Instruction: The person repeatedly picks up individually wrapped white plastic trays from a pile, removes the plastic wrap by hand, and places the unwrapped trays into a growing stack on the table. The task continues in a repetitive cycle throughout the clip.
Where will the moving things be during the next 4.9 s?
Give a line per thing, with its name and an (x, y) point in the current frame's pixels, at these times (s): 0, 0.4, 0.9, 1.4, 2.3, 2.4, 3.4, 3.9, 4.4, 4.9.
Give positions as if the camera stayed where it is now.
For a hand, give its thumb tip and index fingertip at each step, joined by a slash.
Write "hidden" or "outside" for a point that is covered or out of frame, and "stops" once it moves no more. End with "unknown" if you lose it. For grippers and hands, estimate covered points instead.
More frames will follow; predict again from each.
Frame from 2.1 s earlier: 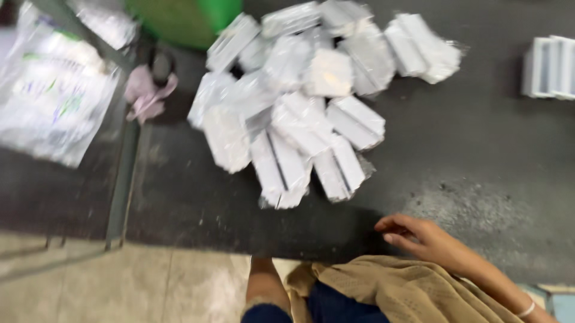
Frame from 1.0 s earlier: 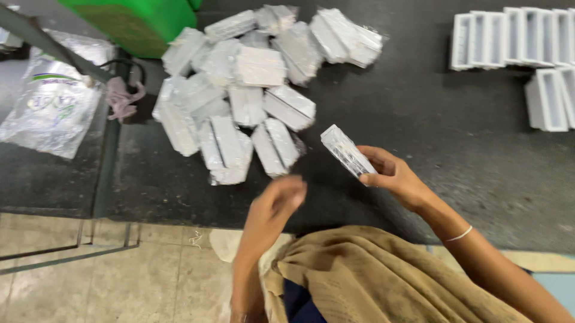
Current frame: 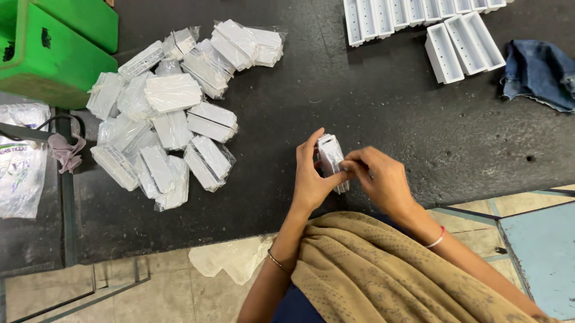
left hand: (351, 174)/(321, 129) (356, 175)/(333, 133) (357, 174)/(334, 133) (353, 158)/(321, 139) (319, 159)/(320, 161) (320, 165)/(319, 159) (324, 165)/(323, 163) (316, 162)/(320, 160) (320, 166)/(320, 161) (317, 159)/(316, 159)
right hand: (347, 165)/(350, 159) (363, 164)/(364, 179) (367, 152)/(370, 167) (350, 171)/(344, 138) (350, 166)/(340, 140) stops

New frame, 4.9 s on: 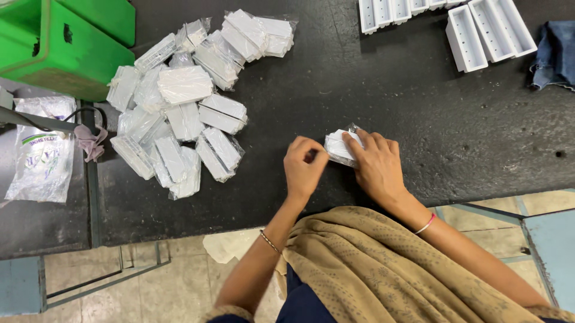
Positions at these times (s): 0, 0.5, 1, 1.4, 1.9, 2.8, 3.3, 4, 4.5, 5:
white plastic tray: (341, 145) (341, 145) (346, 139) (353, 141) (354, 156) (345, 153) (345, 159) (329, 141) (324, 122) (335, 132)
white plastic tray: (339, 155) (341, 152) (347, 144) (355, 145) (354, 159) (349, 157) (350, 159) (333, 147) (321, 135) (331, 147)
clear plastic wrapper: (341, 148) (342, 147) (347, 140) (356, 140) (355, 156) (358, 147) (354, 149) (342, 141) (334, 122) (356, 129)
left hand: (323, 153)/(322, 153) (321, 148)/(323, 146) (333, 144)/(333, 134) (349, 137)/(348, 130) (338, 136)/(336, 134) (349, 141)/(339, 118) (351, 129)/(346, 127) (319, 160)/(330, 139) (309, 107)/(309, 98) (310, 115)/(324, 110)
right hand: (359, 162)/(345, 133) (352, 159)/(348, 134) (351, 153)/(355, 129) (349, 155)/(359, 128) (354, 153)/(357, 137) (376, 139)/(380, 141) (358, 132)/(349, 127) (350, 116)/(351, 126) (352, 150)/(343, 100) (353, 146)/(357, 130)

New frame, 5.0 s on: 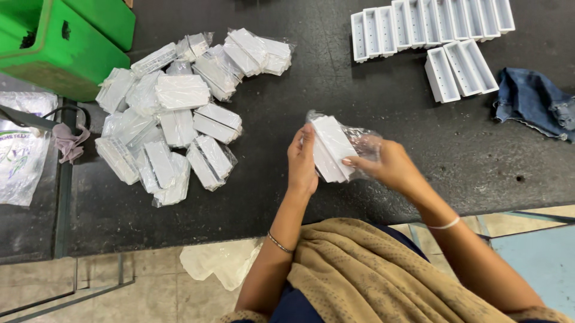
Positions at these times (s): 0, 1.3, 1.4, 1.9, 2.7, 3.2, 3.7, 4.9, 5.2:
white plastic tray: (335, 144) (409, 101) (410, 86) (426, 71) stops
white plastic tray: (323, 161) (294, 166) (298, 165) (313, 163) (356, 163) (403, 68) hidden (410, 76) (410, 76)
clear plastic wrapper: (349, 145) (313, 156) (318, 155) (334, 153) (314, 161) (304, 175) hidden hidden hidden
left hand: (306, 129)/(319, 127) (272, 147)/(287, 143) (274, 147)/(289, 144) (286, 140)/(299, 137) (271, 133)/(278, 137) (311, 192)/(309, 178) (201, 260)/(205, 254) (196, 213)/(199, 211) (199, 213)/(205, 211)
right hand: (346, 161)/(349, 147) (413, 121)/(411, 117) (411, 103)/(410, 100) (353, 162)/(345, 153) (356, 163)/(357, 150) (403, 82)/(411, 63) (347, 127)/(344, 118) (254, 149)/(256, 132) (222, 141)/(219, 103)

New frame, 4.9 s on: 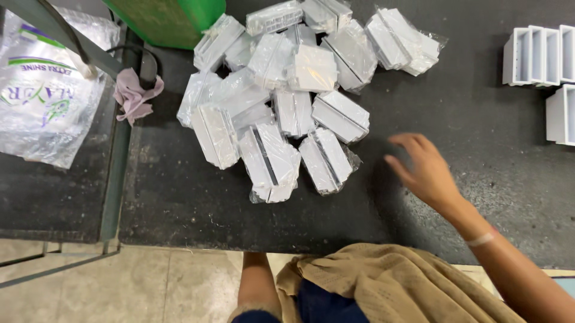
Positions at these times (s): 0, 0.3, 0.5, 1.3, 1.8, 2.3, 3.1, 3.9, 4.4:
plastic-wrapped pack of white trays: (341, 117) (336, 115) (345, 119) (479, 204) (512, 216) (531, 218) (510, 205) stops
left hand: (250, 204)/(251, 201) (257, 206)/(260, 203) (267, 214)/(269, 213) (474, 204)/(456, 178) (494, 218)/(501, 201) (512, 217)/(518, 199) (506, 208)/(507, 188) (502, 199)/(505, 192) (498, 201)/(497, 197)
right hand: (390, 160)/(395, 140) (341, 139)/(351, 94) (351, 145)/(363, 102) (477, 225)/(517, 201) (534, 217)/(534, 210) (552, 206)/(551, 201) (508, 215)/(506, 197) stops

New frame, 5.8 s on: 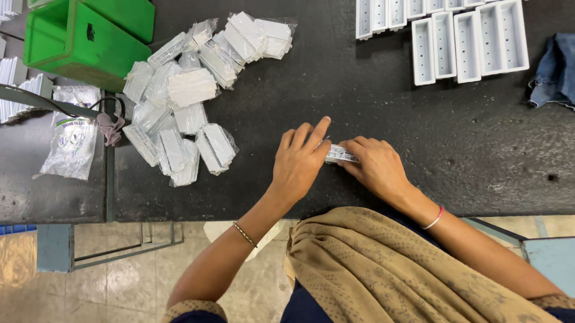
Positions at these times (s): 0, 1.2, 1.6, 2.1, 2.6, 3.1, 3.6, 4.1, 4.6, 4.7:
plastic-wrapped pack of white trays: (338, 153) (338, 153) (337, 153) (339, 151) (338, 156) (301, 148) (310, 156) (315, 169) (321, 169) (324, 168)
left hand: (324, 150)/(324, 142) (323, 149)/(323, 141) (320, 146)/(318, 140) (315, 141)/(313, 128) (324, 137)/(321, 137) (292, 150)/(290, 151) (306, 167)/(312, 155) (316, 166)/(315, 158) (328, 170)/(326, 160) (327, 169)/(327, 163)
right hand: (341, 163)/(342, 147) (342, 163)/(344, 148) (341, 164)/(343, 147) (344, 161)/(345, 143) (342, 165)/(342, 147) (303, 163)/(304, 151) (329, 170)/(328, 163) (328, 172)/(327, 162) (342, 162)/(341, 160) (348, 161)/(346, 160)

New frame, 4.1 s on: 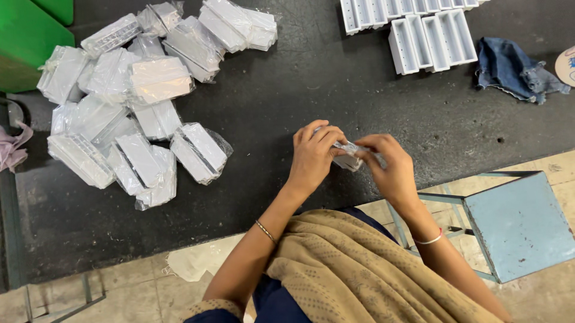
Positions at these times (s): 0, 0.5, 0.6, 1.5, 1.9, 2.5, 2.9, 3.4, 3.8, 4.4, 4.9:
plastic-wrapped pack of white trays: (344, 153) (347, 153) (348, 152) (351, 147) (355, 146) (354, 146) (344, 147) (348, 146) (345, 156) stops
left hand: (342, 150)/(342, 142) (357, 152)/(353, 143) (356, 152)/(354, 146) (354, 144)/(351, 143) (355, 145)/(353, 144) (354, 143)/(351, 143) (338, 134)/(335, 133) (341, 132)/(327, 129) (343, 131)/(338, 142) (332, 132)/(344, 141) (331, 132)/(342, 141)
right hand: (361, 153)/(360, 143) (367, 143)/(366, 141) (371, 143)/(369, 141) (367, 147)/(372, 143) (360, 148)/(364, 140) (370, 145)/(368, 138) (349, 170)/(355, 133) (360, 131)/(357, 127) (358, 130)/(348, 139) (371, 128)/(354, 140) (372, 128)/(351, 138)

